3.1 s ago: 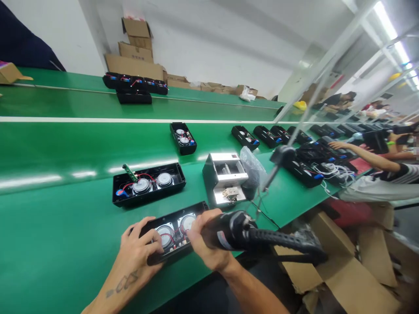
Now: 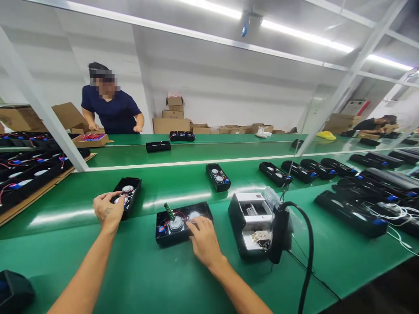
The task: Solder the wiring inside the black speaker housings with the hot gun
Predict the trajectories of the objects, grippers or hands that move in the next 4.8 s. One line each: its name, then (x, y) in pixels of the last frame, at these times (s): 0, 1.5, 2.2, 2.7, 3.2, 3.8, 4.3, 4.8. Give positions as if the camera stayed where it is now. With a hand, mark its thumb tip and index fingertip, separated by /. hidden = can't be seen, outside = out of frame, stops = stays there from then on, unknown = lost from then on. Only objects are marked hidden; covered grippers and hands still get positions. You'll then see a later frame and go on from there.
black speaker housing: (184, 224) (195, 256) (197, 257) (198, 257) (198, 256) (193, 247) (194, 248) (197, 264)
right hand: (193, 236)/(187, 227) (207, 264)/(196, 271) (201, 274)/(195, 274) (200, 282)/(191, 284) (199, 281)/(189, 279) (191, 260)/(191, 255) (188, 263)/(186, 256) (269, 234)/(288, 225)

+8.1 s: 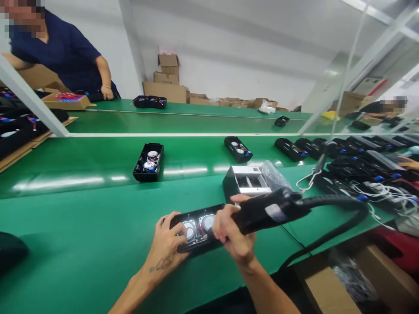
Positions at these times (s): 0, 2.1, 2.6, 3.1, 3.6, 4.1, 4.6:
black corded electric screwdriver: (265, 212) (268, 203) stops
black speaker housing: (200, 229) (180, 161) stops
black speaker housing: (12, 251) (12, 251) (76, 252) (128, 252) (182, 236) (184, 238) (186, 236)
left hand: (187, 246)/(187, 246) (146, 200)/(146, 192) unknown

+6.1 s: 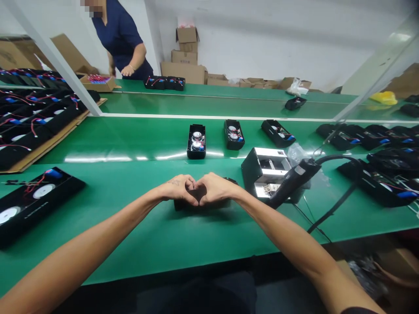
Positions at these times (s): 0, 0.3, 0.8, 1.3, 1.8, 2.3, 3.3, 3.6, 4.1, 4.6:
black corded electric screwdriver: (293, 182) (293, 182) (293, 182) (293, 188) (331, 176) (256, 191) (332, 182) (354, 179) (304, 190) (271, 188)
black speaker housing: (205, 194) (206, 193) (207, 199) (210, 205) (216, 205) (211, 206) (208, 206) (207, 206) stops
left hand: (198, 205)/(186, 196) (197, 206)/(187, 198) (197, 214)/(190, 205) (189, 216)/(191, 218) (198, 215)/(199, 216) (206, 218)/(210, 216) unknown
right hand: (201, 205)/(200, 197) (201, 205)/(200, 198) (216, 195)/(211, 184) (271, 187)/(277, 184) (289, 171)/(302, 172) (217, 198)/(225, 184) unknown

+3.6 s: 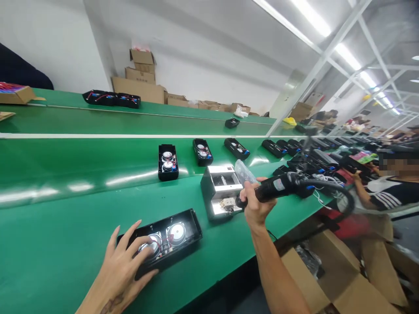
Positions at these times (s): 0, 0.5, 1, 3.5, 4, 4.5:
black corded electric screwdriver: (272, 189) (238, 209) (215, 212) (242, 196) stops
black speaker housing: (164, 240) (157, 241) (154, 240) (126, 157) stops
black speaker housing: hidden hidden hidden outside (48, 287) (170, 238)
left hand: (148, 260)/(150, 253) (171, 251)/(170, 251) (172, 251)/(171, 252) outside unknown
right hand: (246, 181)/(256, 181) (205, 214)/(212, 203) (183, 222)/(192, 215) unknown

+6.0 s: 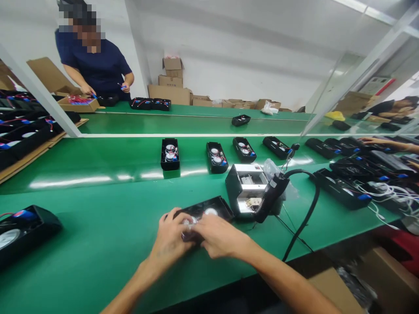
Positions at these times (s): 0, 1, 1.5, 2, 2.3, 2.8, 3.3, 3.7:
black corded electric screwdriver: (271, 198) (271, 198) (271, 198) (289, 200) (305, 189) (258, 201) (258, 202) (224, 204)
black speaker housing: (202, 219) (198, 211) (201, 225) (197, 225) (197, 224) (199, 223) (199, 224) (202, 223)
left hand: (191, 240)/(192, 236) (192, 225)/(181, 219) (183, 240)/(187, 240) (178, 238)/(183, 238) (179, 236)/(181, 236) (182, 238)/(186, 240) (183, 239)/(187, 239) (192, 239)/(196, 238)
right hand: (203, 240)/(196, 233) (193, 223)/(193, 218) (255, 196)/(275, 187) (267, 197)/(274, 193) (271, 184)/(280, 185) (226, 204)/(233, 194) (224, 205)/(231, 195) (192, 213)/(199, 200)

